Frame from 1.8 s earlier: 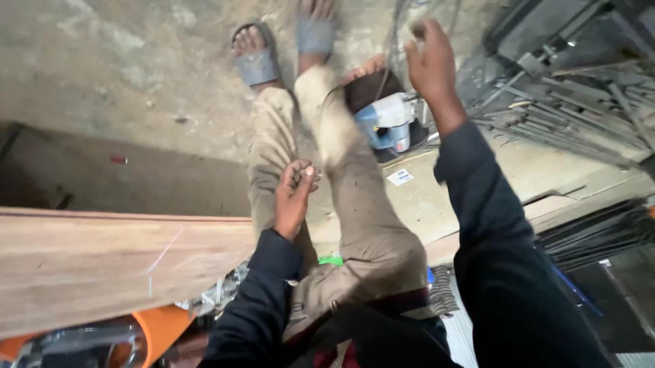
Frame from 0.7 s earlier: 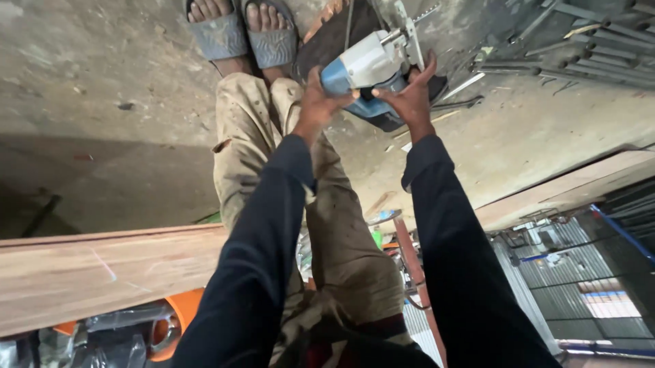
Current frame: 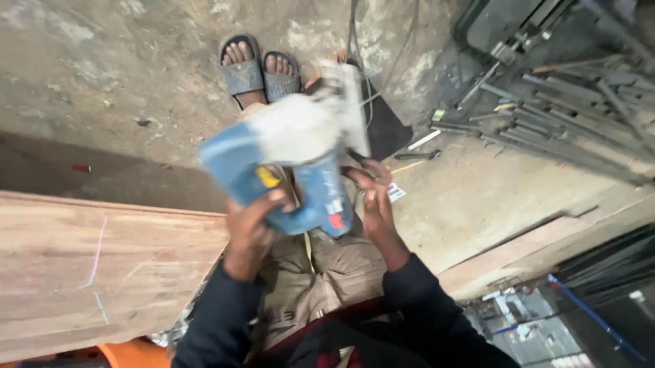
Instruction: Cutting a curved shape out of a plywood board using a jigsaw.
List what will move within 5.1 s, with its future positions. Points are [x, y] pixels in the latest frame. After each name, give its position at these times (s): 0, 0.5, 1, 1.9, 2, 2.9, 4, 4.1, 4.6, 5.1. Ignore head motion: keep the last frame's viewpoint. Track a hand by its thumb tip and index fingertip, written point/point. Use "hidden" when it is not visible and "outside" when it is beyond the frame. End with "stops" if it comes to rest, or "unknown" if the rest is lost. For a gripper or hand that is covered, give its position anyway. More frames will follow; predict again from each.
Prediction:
blue and grey jigsaw: [292, 158] [52, 334] outside outside outside outside outside outside outside outside
dark power cord with plug: [384, 72] [384, 72] [384, 72] [239, 198] [250, 183] outside [194, 340] [189, 315] [214, 269] [206, 288]
left hand: [277, 193]/[273, 178] outside outside outside outside outside outside outside outside outside
right hand: [362, 195]/[350, 169] [427, 170]/[431, 165] [305, 317]/[313, 286] outside outside outside outside outside outside unknown

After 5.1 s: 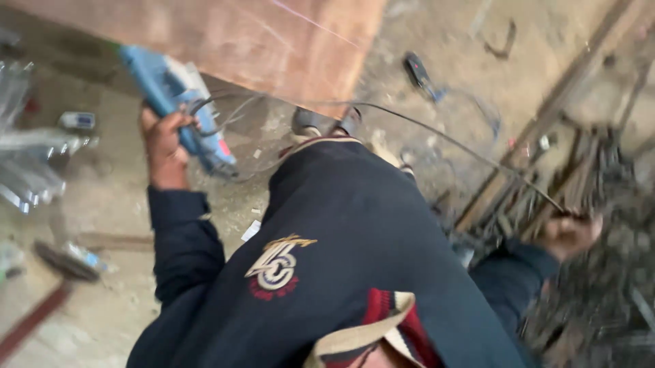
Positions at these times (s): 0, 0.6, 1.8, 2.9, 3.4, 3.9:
blue and grey jigsaw: [179, 104] [325, 126] [380, 106] [378, 105] [382, 102] [392, 91]
dark power cord with plug: [409, 121] [425, 155] [376, 98] [369, 105] [374, 98] [374, 99]
left hand: [183, 111]/[172, 92] [329, 158]/[323, 119] [386, 126]/[375, 112] [385, 122]/[376, 111] [387, 121]/[378, 106] [399, 109]/[387, 98]
right hand: [579, 216]/[581, 224] [554, 163]/[552, 173] [421, 62]/[422, 67] [418, 67]/[422, 70] [420, 55]/[425, 64] [426, 101]/[424, 101]

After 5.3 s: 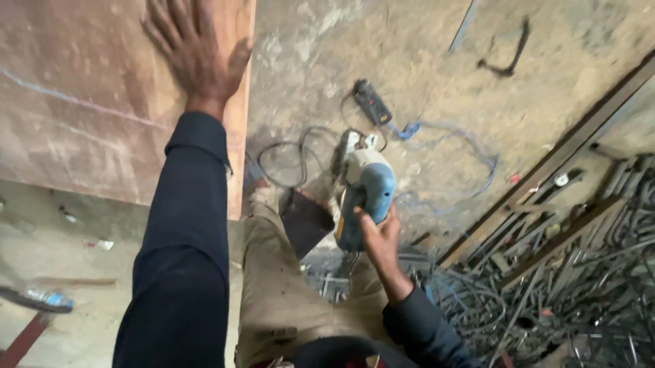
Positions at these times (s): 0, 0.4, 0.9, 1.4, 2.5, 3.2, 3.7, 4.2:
blue and grey jigsaw: [365, 186] [380, 154] [355, 173] [364, 178] [368, 178] [339, 107] outside outside
left hand: [254, 35]/outside [255, 44]/outside [245, 48]/outside [252, 60]/outside [199, 66]/outside outside outside outside
right hand: [359, 211]/[367, 195] [364, 185]/[376, 170] [338, 198]/[347, 194] [346, 206]/[359, 199] [351, 203]/[362, 196] [322, 144]/[334, 131] [263, 2]/outside outside

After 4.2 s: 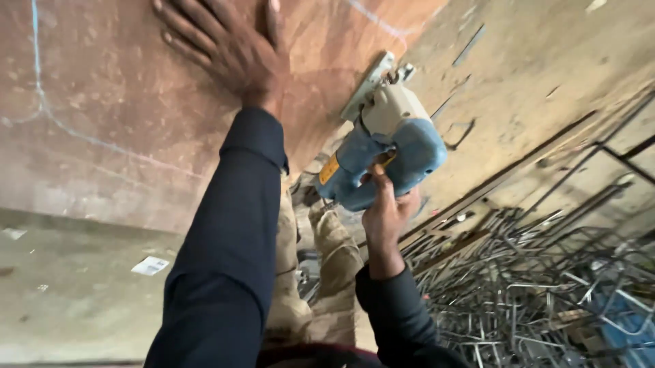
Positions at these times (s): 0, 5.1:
blue and grey jigsaw: [387, 141] [414, 41]
left hand: [271, 3]/outside [269, 7]/[249, 9]
right hand: [381, 169]/[391, 155] [438, 95]/[454, 77]

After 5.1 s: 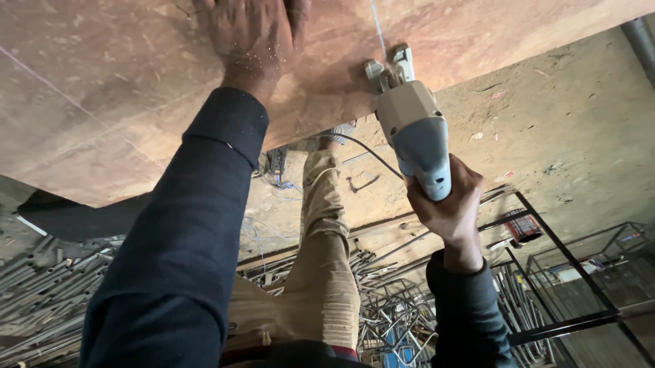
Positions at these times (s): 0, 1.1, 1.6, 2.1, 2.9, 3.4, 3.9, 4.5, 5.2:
blue and grey jigsaw: [412, 125] [408, 103] [406, 92] [403, 81] [396, 59] [392, 40] [388, 17] outside outside
right hand: [411, 177]/[429, 170] [407, 162]/[424, 153] [404, 153]/[424, 146] [401, 144]/[420, 130] [395, 122]/[414, 107] [388, 109]/[407, 96] [385, 90]/[402, 78] [382, 65]/[397, 49] [370, 27]/[389, 0]

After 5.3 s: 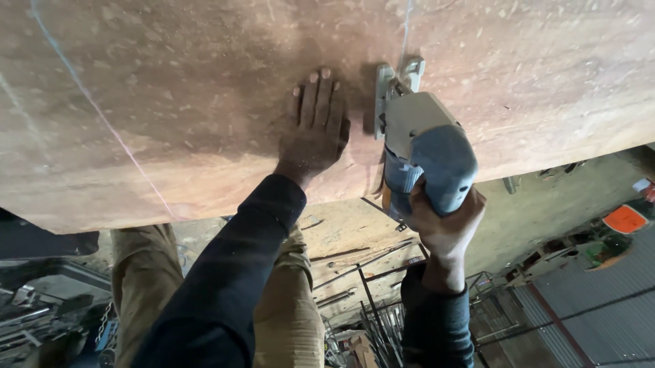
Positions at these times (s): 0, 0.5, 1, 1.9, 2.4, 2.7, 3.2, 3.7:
blue and grey jigsaw: [426, 145] [429, 134] [430, 122] [440, 97] [453, 86] [457, 75] [467, 63] [475, 50]
right hand: [421, 183]/[430, 172] [427, 182]/[431, 168] [424, 171]/[431, 157] [438, 147]/[443, 132] [451, 136]/[454, 124] [453, 124]/[462, 109] [469, 118]/[476, 105] [479, 103]/[492, 88]

